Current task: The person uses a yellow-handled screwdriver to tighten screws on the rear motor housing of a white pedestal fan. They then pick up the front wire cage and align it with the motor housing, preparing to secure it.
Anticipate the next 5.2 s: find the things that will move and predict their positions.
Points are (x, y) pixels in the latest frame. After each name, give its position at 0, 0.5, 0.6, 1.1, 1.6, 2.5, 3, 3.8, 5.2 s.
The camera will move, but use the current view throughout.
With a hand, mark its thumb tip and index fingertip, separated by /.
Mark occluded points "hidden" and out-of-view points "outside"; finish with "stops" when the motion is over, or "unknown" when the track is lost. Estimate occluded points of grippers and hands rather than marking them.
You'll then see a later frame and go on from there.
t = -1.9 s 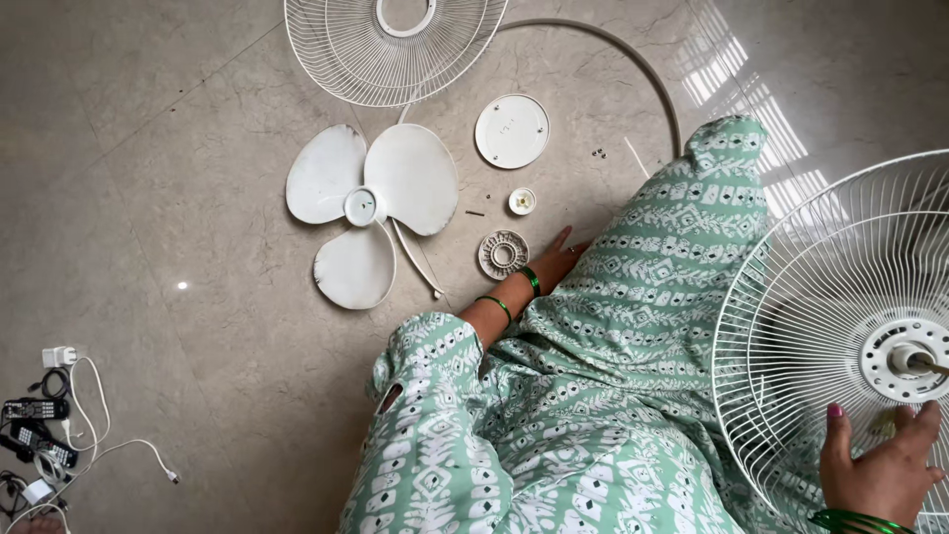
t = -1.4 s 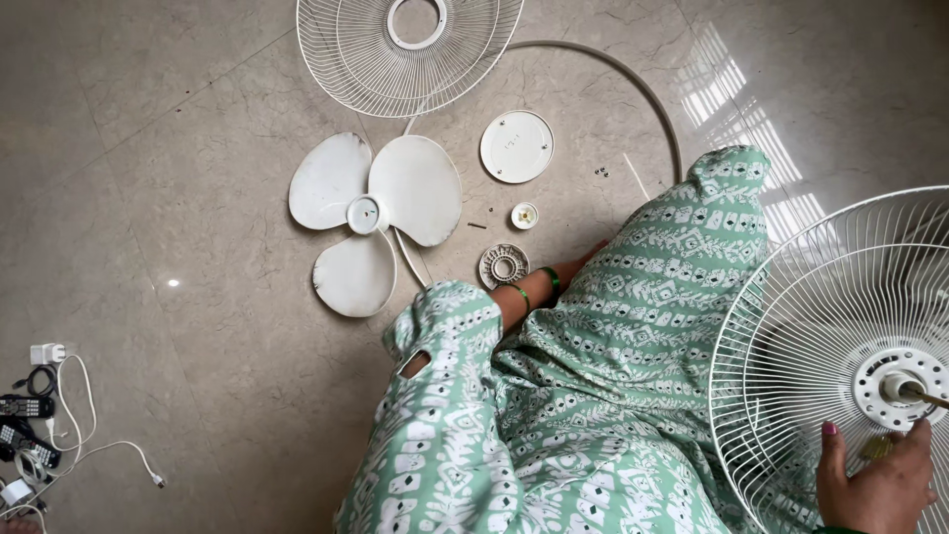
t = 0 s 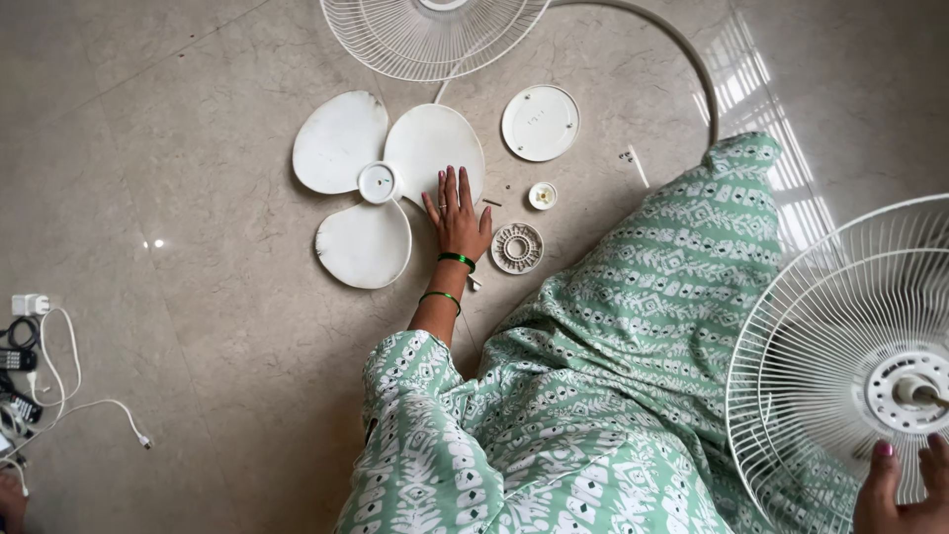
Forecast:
round white perforated plastic lock nut: (516, 248) (516, 248) (525, 240) (564, 173) (899, 458) outside (934, 409) (917, 404) (919, 400)
left hand: (487, 210)/(459, 168) (517, 220)/(509, 178) (535, 245)/(514, 198) (577, 188)/(528, 147) (919, 429)/(913, 441) (873, 367)/(926, 343) (856, 367)/(927, 360) (863, 388)/(932, 367) (860, 381)/(928, 358)
right hand: (877, 443)/(938, 442) (911, 472)/outside (903, 466)/outside (933, 474)/outside (834, 469)/outside (892, 425)/outside (861, 412)/outside (849, 411)/outside (866, 427)/(922, 438)

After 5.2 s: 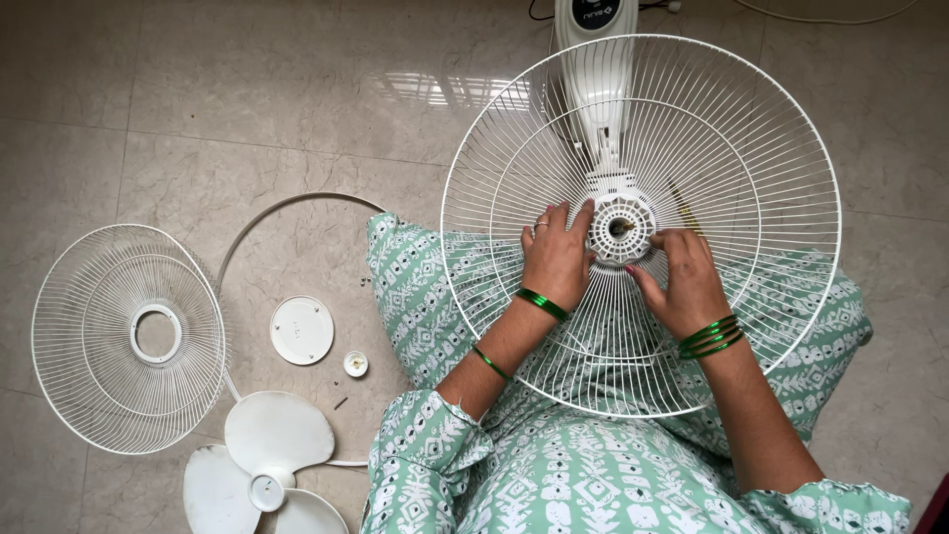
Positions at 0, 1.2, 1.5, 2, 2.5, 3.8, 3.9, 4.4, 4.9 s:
right hand: (630, 273)/(657, 239) (619, 272)/(644, 193) (617, 276)/(644, 193) (613, 274)/(641, 196) (616, 272)/(648, 200) (620, 268)/(656, 221) (618, 268)/(655, 225) (603, 276)/(651, 190) (617, 268)/(616, 186)

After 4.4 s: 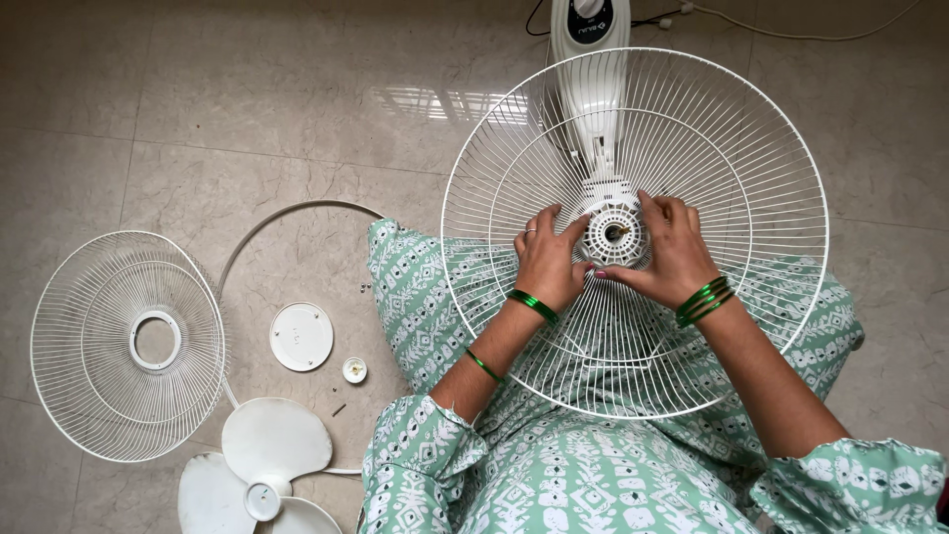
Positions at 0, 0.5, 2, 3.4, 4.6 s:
left hand: (593, 269)/(587, 218) (596, 275)/(578, 211) (592, 272)/(585, 207) (601, 276)/(592, 210) (604, 290)/(588, 214)
right hand: (600, 282)/(647, 196) (614, 274)/(612, 193) (603, 275)/(631, 193) (600, 273)/(642, 185) (615, 265)/(626, 196)

